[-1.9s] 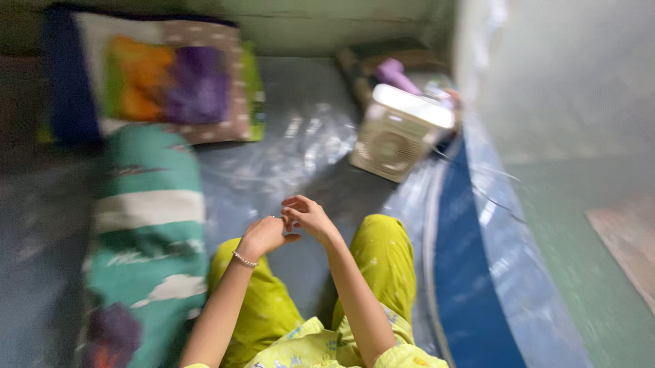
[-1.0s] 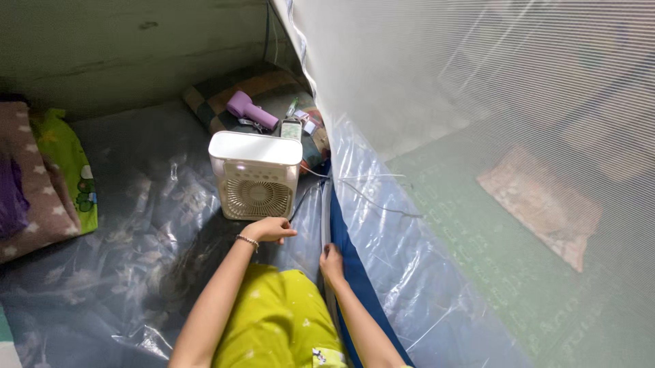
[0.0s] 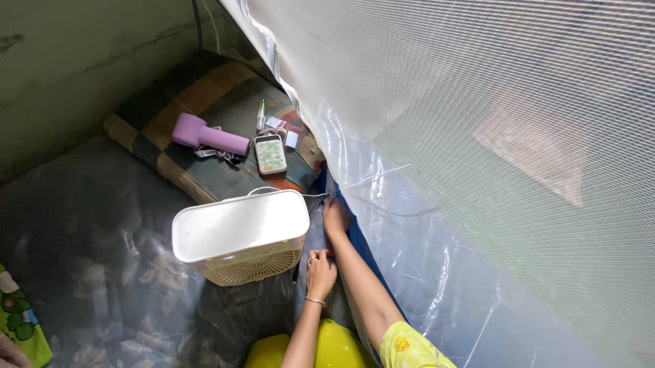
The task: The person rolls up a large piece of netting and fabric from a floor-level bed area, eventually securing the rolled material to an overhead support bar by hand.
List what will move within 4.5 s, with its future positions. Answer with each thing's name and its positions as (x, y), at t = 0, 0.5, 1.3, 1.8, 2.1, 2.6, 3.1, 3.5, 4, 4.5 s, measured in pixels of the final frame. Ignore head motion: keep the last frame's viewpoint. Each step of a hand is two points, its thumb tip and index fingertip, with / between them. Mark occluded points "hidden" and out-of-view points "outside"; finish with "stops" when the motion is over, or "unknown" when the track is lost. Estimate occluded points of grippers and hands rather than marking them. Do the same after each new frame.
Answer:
white mesh mosquito net with blue hem: (450, 138) (445, 142) (472, 170) (493, 216) (516, 268) (546, 337) (554, 331) (577, 338) (632, 354) outside
left hand: (332, 265)/(328, 254) (331, 264)/(328, 237) (336, 272)/(333, 247) (337, 287)/(336, 264) (341, 296)/(337, 273) (389, 329)/(384, 308) (433, 338)/(435, 337) (454, 349)/(440, 348) outside outside
right hand: (325, 198)/(331, 203) (324, 196)/(333, 199) (335, 243)/(337, 247) (349, 282)/(350, 283) (361, 318)/(361, 315) outside outside outside outside outside

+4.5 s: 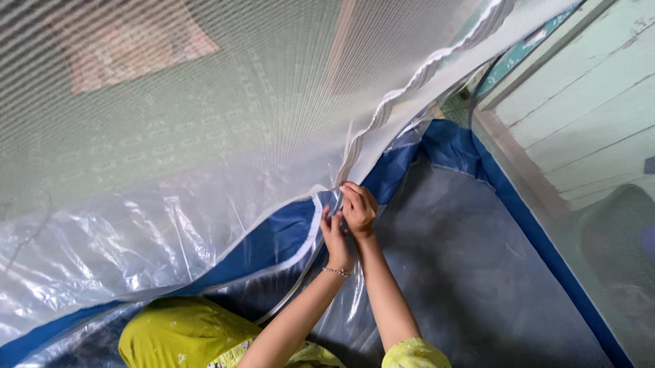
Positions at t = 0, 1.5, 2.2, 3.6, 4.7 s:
white mesh mosquito net with blue hem: (200, 138) (151, 60) (20, 6) outside outside
left hand: (338, 215)/(332, 208) (337, 102)/(342, 91) (261, 126)/(269, 121) outside outside
right hand: (347, 188)/(345, 186) (373, 91)/(389, 93) outside outside outside

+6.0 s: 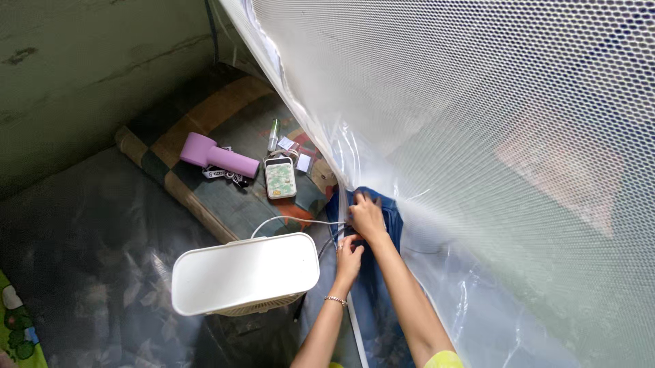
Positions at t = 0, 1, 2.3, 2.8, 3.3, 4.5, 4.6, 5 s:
white mesh mosquito net with blue hem: (471, 158) (471, 162) (482, 171) (479, 158) (482, 154) (482, 120) (481, 122) (485, 113)
left hand: (361, 246)/(358, 237) (351, 239)/(337, 224) (345, 235)/(337, 217) (351, 212)/(345, 209) (385, 236)/(377, 232) (312, 140)/(312, 139) (312, 153)/(312, 155) (314, 174)/(315, 172)
right hand: (351, 221)/(350, 214) (348, 214)/(342, 209) (344, 213)/(343, 211) (338, 194)/(339, 190) (334, 146)/(332, 144) (286, 94)/(286, 95) (277, 92)/(272, 88) (227, 26)/(221, 17)

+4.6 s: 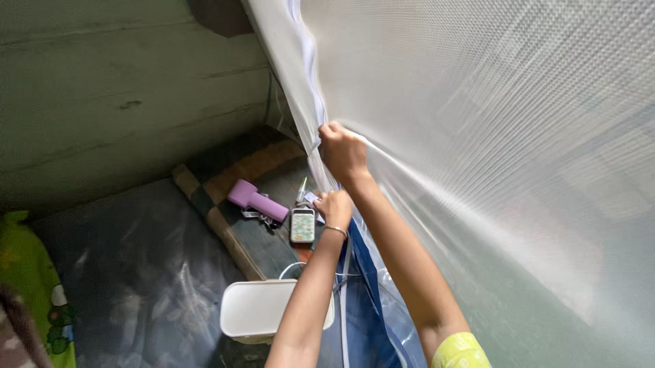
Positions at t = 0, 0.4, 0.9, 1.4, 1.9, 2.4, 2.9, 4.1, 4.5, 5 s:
white mesh mosquito net with blue hem: (481, 174) (481, 166) (485, 160) (517, 167) (572, 255) outside outside outside outside outside
left hand: (343, 194)/(343, 196) (342, 214)/(343, 213) (338, 147)/(344, 144) (357, 180)/(356, 185) (381, 191)/(379, 180) (467, 303)/(453, 264) outside outside outside outside
right hand: (326, 139)/(323, 136) (307, 95)/(305, 89) (316, 54)/(313, 48) outside (369, 147)/(373, 140) outside outside outside outside outside

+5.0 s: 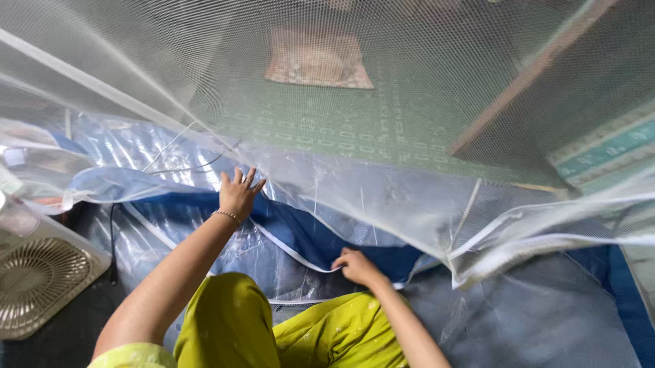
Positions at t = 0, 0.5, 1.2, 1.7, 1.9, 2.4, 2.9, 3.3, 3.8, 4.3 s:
white mesh mosquito net with blue hem: (327, 133) (311, 152) (286, 153) (268, 140) (268, 134) (270, 141) (274, 147) (262, 148) (269, 151) (272, 153)
left hand: (251, 193)/(266, 178) (240, 207)/(255, 185) (218, 258)/(217, 254) (207, 216)/(199, 207) (219, 200)/(208, 196) (220, 240)/(205, 224) (237, 241)/(229, 238) (214, 258)/(189, 246) (185, 271)/(177, 240) (206, 268)/(211, 258)
right hand: (347, 268)/(333, 266) (390, 281)/(381, 279) (245, 256)/(232, 246) (250, 240)/(246, 220) (253, 250)/(251, 230) (267, 290)/(250, 272) (280, 287)/(281, 282) (296, 265)/(300, 222) (320, 256)/(345, 232) (335, 251)/(347, 240)

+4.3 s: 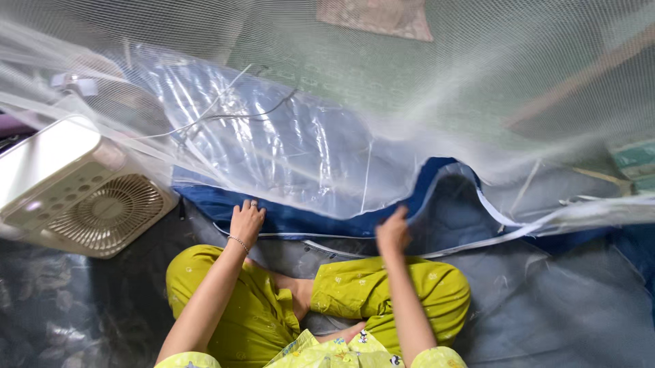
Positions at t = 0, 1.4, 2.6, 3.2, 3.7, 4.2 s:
white mesh mosquito net with blue hem: (333, 107) (354, 118) (347, 126) (347, 127) stops
left hand: (257, 216)/(261, 207) (258, 209)/(251, 187) (252, 219)/(261, 213) (258, 212)/(261, 207) (254, 217)/(259, 213) (254, 229)/(256, 221)
right hand: (385, 218)/(399, 210) (351, 246)/(353, 222) (378, 241)/(377, 235) (397, 238)/(396, 234) (383, 237)/(380, 232) (381, 242)/(381, 238)

